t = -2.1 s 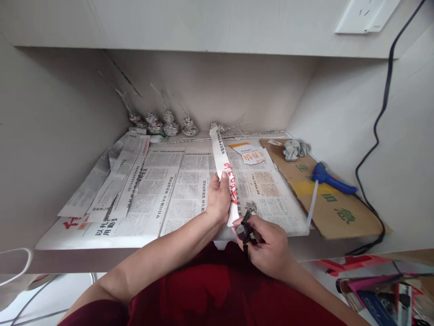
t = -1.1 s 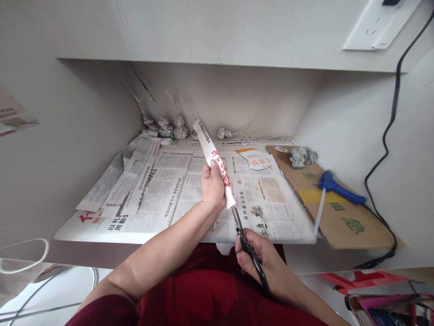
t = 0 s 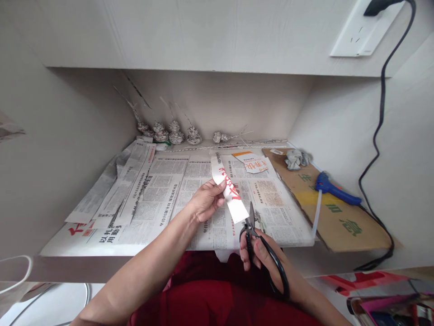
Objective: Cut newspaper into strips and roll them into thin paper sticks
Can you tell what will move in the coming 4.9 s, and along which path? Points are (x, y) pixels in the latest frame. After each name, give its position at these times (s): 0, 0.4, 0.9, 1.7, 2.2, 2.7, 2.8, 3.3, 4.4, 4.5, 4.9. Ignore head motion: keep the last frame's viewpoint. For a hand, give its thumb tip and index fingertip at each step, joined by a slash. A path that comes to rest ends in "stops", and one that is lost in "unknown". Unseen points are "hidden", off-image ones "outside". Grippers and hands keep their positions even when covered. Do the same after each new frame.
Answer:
black scissors: (254, 236) (256, 235) (260, 236) (262, 240) (265, 244) (268, 246) (268, 246) (270, 251) stops
newspaper strip with large red lettering: (229, 187) (229, 186) (229, 186) (233, 191) (236, 199) (238, 204) stops
left hand: (228, 183)/(229, 182) (236, 192)/(235, 184) (239, 194)/(237, 186) (233, 187)/(242, 192) (237, 196)/(246, 200) (243, 205)/(249, 209) (243, 206)/(247, 208) (243, 206)/(243, 207) (236, 198)/(242, 200) (238, 201)/(243, 201) (239, 202)/(241, 202)
right hand: (252, 238)/(245, 251) (257, 238)/(246, 251) (271, 238)/(257, 257) (264, 243)/(253, 264) (269, 244)/(252, 266) (268, 242)/(248, 262) (269, 242)/(250, 264) (274, 246)/(259, 274) (263, 252)/(254, 272) (264, 248)/(252, 270) (267, 249)/(249, 277)

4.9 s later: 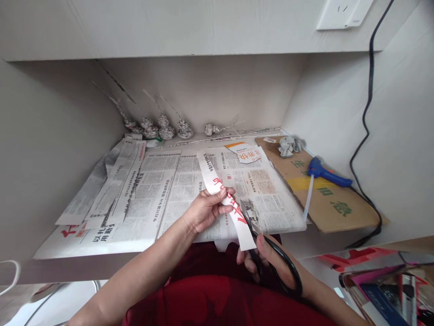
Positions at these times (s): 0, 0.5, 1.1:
right hand: (256, 234)/(241, 262) (250, 238)/(243, 260) (249, 232)/(251, 260)

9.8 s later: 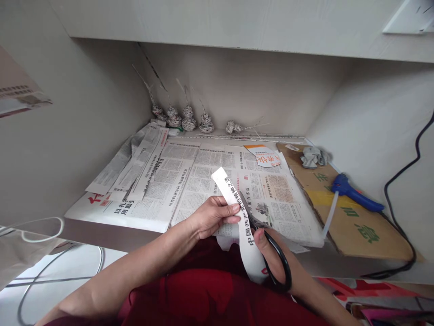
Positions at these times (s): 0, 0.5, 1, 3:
newspaper strip with large red lettering: (247, 231) (242, 237) (250, 234) (249, 257)
left hand: (243, 208)/(243, 206) (243, 204)/(245, 204) (247, 209)/(247, 207) (249, 215)/(249, 219)

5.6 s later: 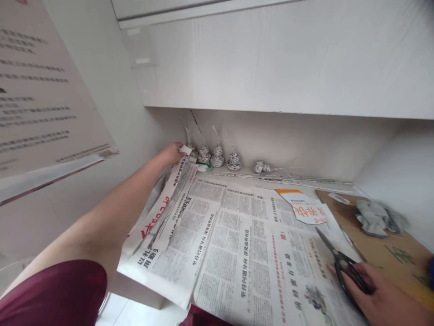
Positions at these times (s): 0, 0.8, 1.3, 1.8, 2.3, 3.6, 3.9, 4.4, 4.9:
black scissors: (341, 260) (339, 262) (337, 256) (320, 221) stops
newspaper strip with large red lettering: (163, 204) (161, 205) (161, 205) (161, 205) (161, 205) (161, 205) (161, 205) (151, 215) (149, 216)
crumpled grey cloth: (378, 218) (378, 218) (378, 218) (378, 218) (368, 213) hidden (379, 223) stops
left hand: (186, 156)/(185, 152) (252, 211)/(256, 210) (242, 213)/(244, 216) (239, 208)/(241, 207) (241, 209)/(242, 209) (185, 189)/(179, 181) (182, 187)/(176, 184) (179, 184)/(176, 182) (177, 182)/(176, 182)
right hand: (339, 268)/(349, 274) (343, 270)/(353, 274) (342, 266)/(350, 271) (332, 215)/(335, 212) (356, 217)/(362, 214) unknown

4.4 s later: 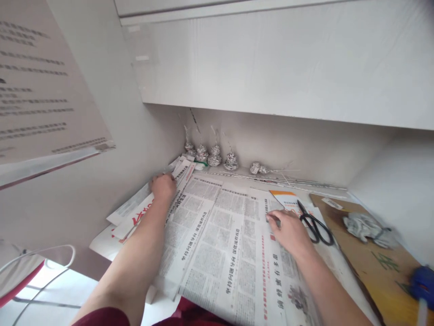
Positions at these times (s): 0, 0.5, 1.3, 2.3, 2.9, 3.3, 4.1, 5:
newspaper strip with large red lettering: (144, 210) (143, 211) (157, 202) (245, 213) (247, 214) (258, 215) (262, 210) (243, 222)
mostly white newspaper strip: hidden hidden hidden (234, 241) (262, 195) (263, 200) (241, 222) (255, 216)
left hand: (174, 181)/(172, 179) (173, 179)/(172, 179) (189, 183)/(190, 181) (249, 183)/(250, 187) (243, 220)/(234, 221) (244, 226)/(242, 225) (251, 193)/(251, 188) (178, 255)/(169, 266)
right hand: (271, 217)/(269, 216) (268, 219)/(265, 219) (267, 219)/(265, 219) (251, 216)/(251, 219) (266, 204)/(263, 207) (282, 204)/(270, 201) (280, 206)/(270, 199) (276, 209)/(264, 206)

